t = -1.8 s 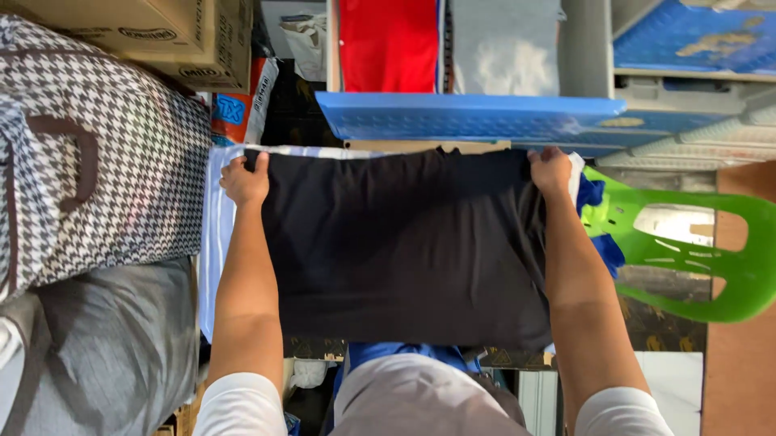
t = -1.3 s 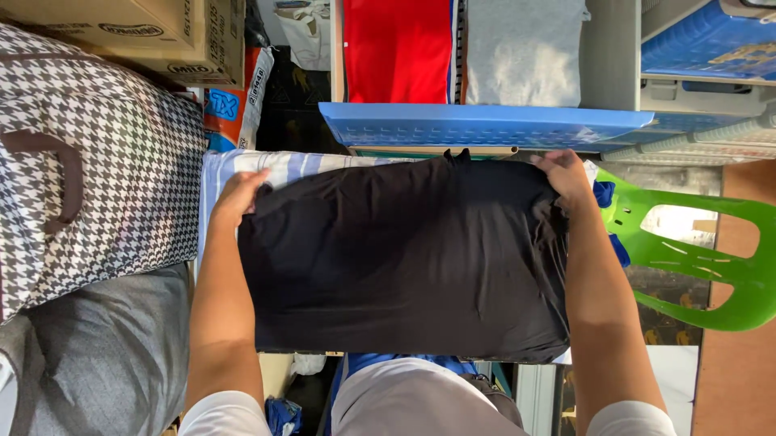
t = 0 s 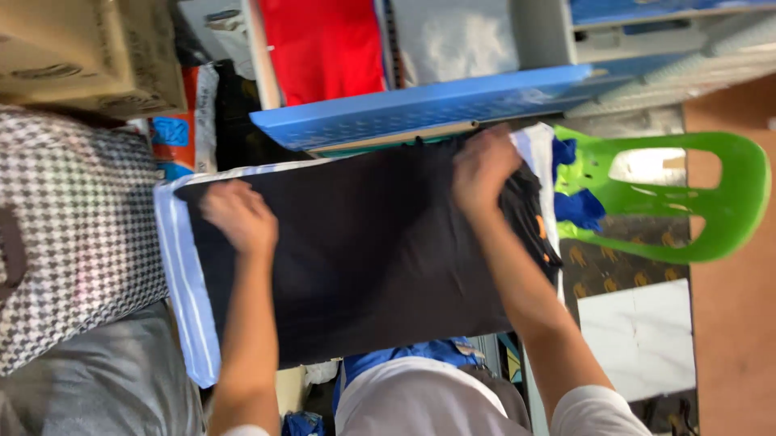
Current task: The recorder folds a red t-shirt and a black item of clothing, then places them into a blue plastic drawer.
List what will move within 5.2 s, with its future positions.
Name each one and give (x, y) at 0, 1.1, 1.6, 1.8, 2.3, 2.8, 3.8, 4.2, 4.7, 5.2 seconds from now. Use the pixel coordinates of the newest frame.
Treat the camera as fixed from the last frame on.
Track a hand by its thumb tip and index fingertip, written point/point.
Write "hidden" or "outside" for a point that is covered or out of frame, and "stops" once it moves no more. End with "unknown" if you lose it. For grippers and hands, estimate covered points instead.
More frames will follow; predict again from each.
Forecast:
black t-shirt: (378, 252) (378, 244) (383, 274) (398, 286) (387, 290) (376, 289) (358, 296) (359, 296) (370, 292) (395, 301)
left hand: (258, 200)/(251, 196) (237, 178)/(227, 176) (220, 245)/(218, 238) (235, 267)/(232, 256) (265, 299)/(267, 286) (233, 271)/(237, 261) (205, 284)/(186, 277) (257, 293)/(249, 290) (425, 270)/(407, 245) (443, 320)/(444, 311)
right hand: (457, 155)/(463, 145) (500, 122)/(505, 122) (529, 236)/(528, 238) (507, 266)/(514, 258) (433, 288)/(432, 278) (408, 277)/(404, 269) (412, 288)/(412, 284) (453, 275)/(455, 267) (456, 247)/(460, 234) (540, 242)/(542, 242)

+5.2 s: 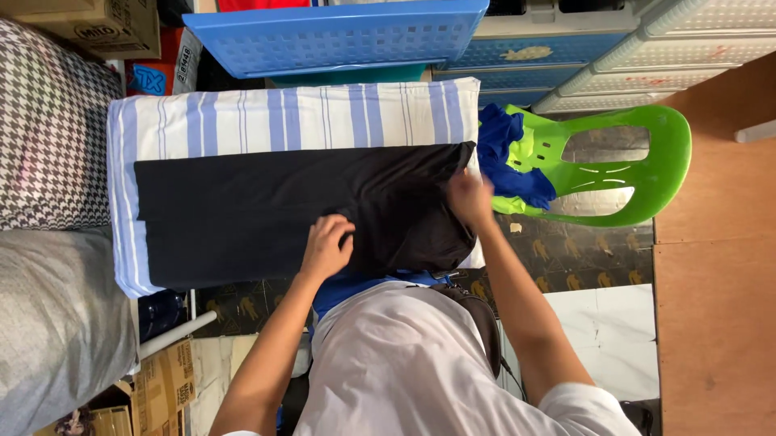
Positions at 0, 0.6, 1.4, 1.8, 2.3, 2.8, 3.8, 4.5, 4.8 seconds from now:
left hand: (352, 243)/(353, 233) (358, 227)/(350, 207) (351, 245)/(352, 231) (348, 190)/(348, 188) (345, 184)/(349, 174) (356, 207)/(347, 181) (184, 266)/(154, 278) (159, 297)/(149, 287) (117, 277)/(126, 274)
right hand: (455, 181)/(459, 182) (452, 155)/(457, 148) (401, 232)/(399, 229) (403, 181)/(401, 183) (406, 179)/(393, 160) (389, 211)/(393, 182) (440, 265)/(446, 261) (426, 283)/(427, 277) (430, 262)/(431, 251)

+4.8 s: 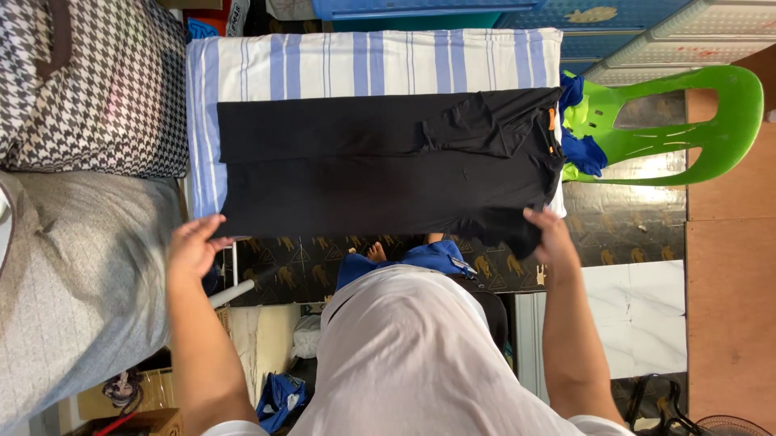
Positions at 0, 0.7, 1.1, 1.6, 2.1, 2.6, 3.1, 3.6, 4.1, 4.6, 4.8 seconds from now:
black t-shirt: (388, 166) (374, 129) (391, 143) (405, 141) (395, 143) (381, 141) (382, 137) (390, 139) (393, 140) (387, 142) (380, 140)
left hand: (213, 216)/(219, 215) (243, 166)/(247, 163) (279, 199)/(277, 199) (296, 199)/(291, 195) (267, 128)/(260, 120) (255, 158)/(252, 148) (250, 154)/(240, 162) (224, 150)/(225, 154) (249, 174)/(236, 187) (238, 177)/(239, 148) (235, 177)/(231, 142)
right hand: (526, 210)/(524, 201) (554, 140)/(554, 145) (558, 158)/(562, 162) (500, 148)/(500, 146) (417, 131)/(415, 118) (415, 128)/(413, 119) (519, 146)/(519, 142) (561, 153)/(561, 152) (550, 154)/(553, 149) (445, 141)/(441, 140) (433, 141)/(432, 137)

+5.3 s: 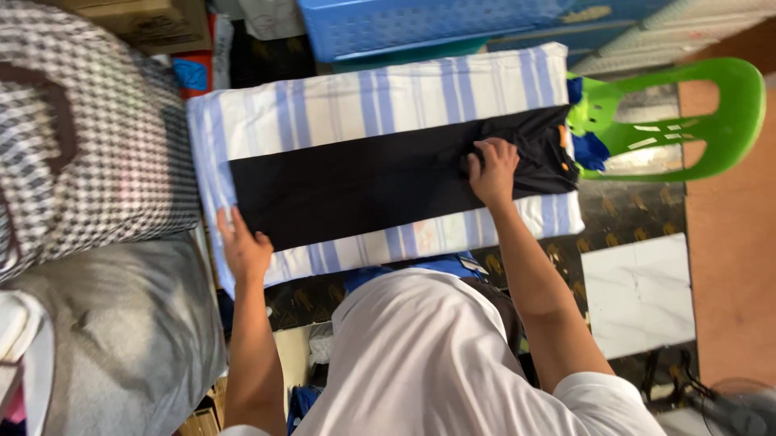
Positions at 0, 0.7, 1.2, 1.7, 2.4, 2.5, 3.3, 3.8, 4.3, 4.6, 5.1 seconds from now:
black t-shirt: (403, 179) (410, 182) (423, 178) (430, 179) (422, 177) (421, 177) (427, 177) (429, 180) (412, 179) (407, 178) (398, 179)
left hand: (260, 232)/(238, 206) (475, 170)/(470, 163) (483, 182)/(472, 177) (481, 186)/(468, 184) (475, 179)/(459, 172) (476, 179)/(460, 172) (502, 212)/(498, 207) (471, 191)/(457, 195) (341, 213)/(335, 213) (299, 214)/(288, 204) (259, 210)/(239, 216)
right hand: (473, 155)/(477, 144) (522, 154)/(524, 155) (523, 184)/(532, 173) (525, 174)/(531, 172) (532, 152)/(538, 148) (536, 144)/(540, 136) (581, 186)/(585, 183) (537, 186)/(539, 181) (489, 181)/(487, 181) (410, 194)/(409, 189) (394, 196)/(397, 185)

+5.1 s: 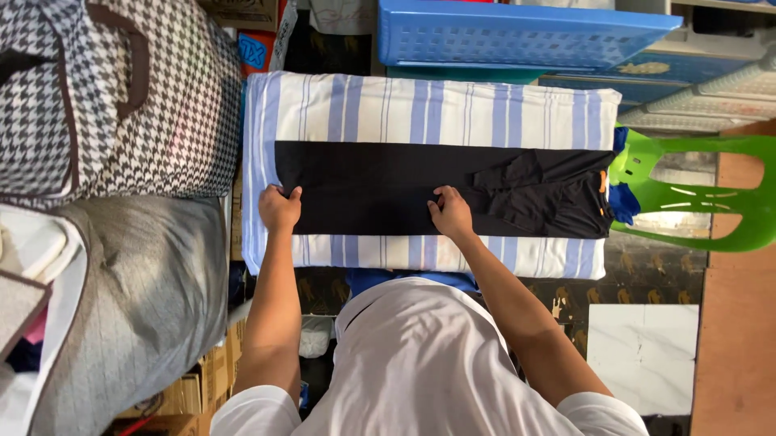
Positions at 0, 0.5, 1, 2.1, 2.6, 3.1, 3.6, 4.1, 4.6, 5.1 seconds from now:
black t-shirt: (436, 188) (440, 189) (410, 179) (445, 184) (449, 182) (440, 186) (440, 186) (448, 180) (455, 192) (455, 187)
left hand: (299, 189)/(279, 191) (294, 172)/(270, 163) (515, 143)/(513, 138) (551, 147)/(545, 145) (545, 138)/(535, 133) (420, 208)/(407, 197) (313, 215)/(287, 224) (321, 214)/(305, 224) (323, 221)/(319, 228) (372, 218)/(364, 194)
right hand: (430, 203)/(436, 193) (500, 214)/(497, 210) (590, 224)/(600, 227) (549, 231)/(554, 228) (551, 236)/(554, 229) (525, 197)/(540, 163) (456, 171)/(457, 158) (320, 171)/(309, 134) (325, 169)/(315, 163) (362, 148)/(353, 151)

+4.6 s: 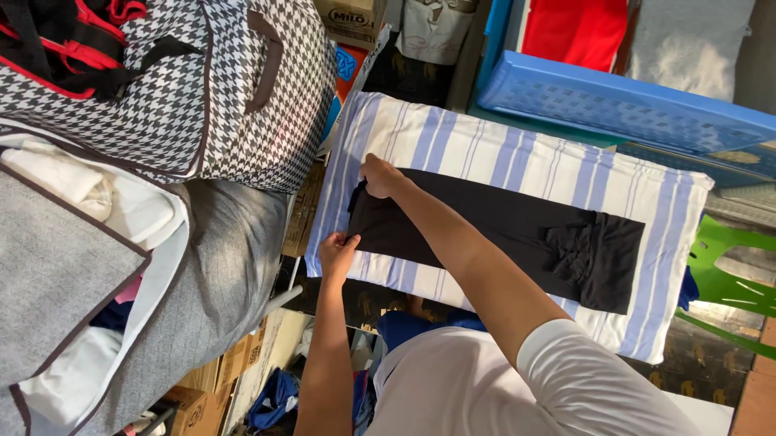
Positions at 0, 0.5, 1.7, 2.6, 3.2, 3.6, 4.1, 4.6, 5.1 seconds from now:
black t-shirt: (495, 239) (503, 239) (571, 250) (549, 246) (549, 240) (550, 238) (562, 249) (566, 258) (566, 258)
left hand: (358, 235)/(351, 239) (412, 249)/(409, 223) (590, 273)/(579, 270) (612, 254)/(622, 253) (603, 247)/(609, 249) (625, 255)/(630, 250) (517, 266)/(520, 241) (525, 265)/(523, 232) (518, 236)/(513, 198)
right hand: (371, 185)/(362, 176) (419, 179)/(410, 180) (627, 239)/(615, 248) (562, 271)/(574, 256) (577, 274)/(594, 259) (582, 268)/(593, 257) (613, 264)/(626, 255) (599, 236)/(610, 224) (567, 261)/(601, 229)

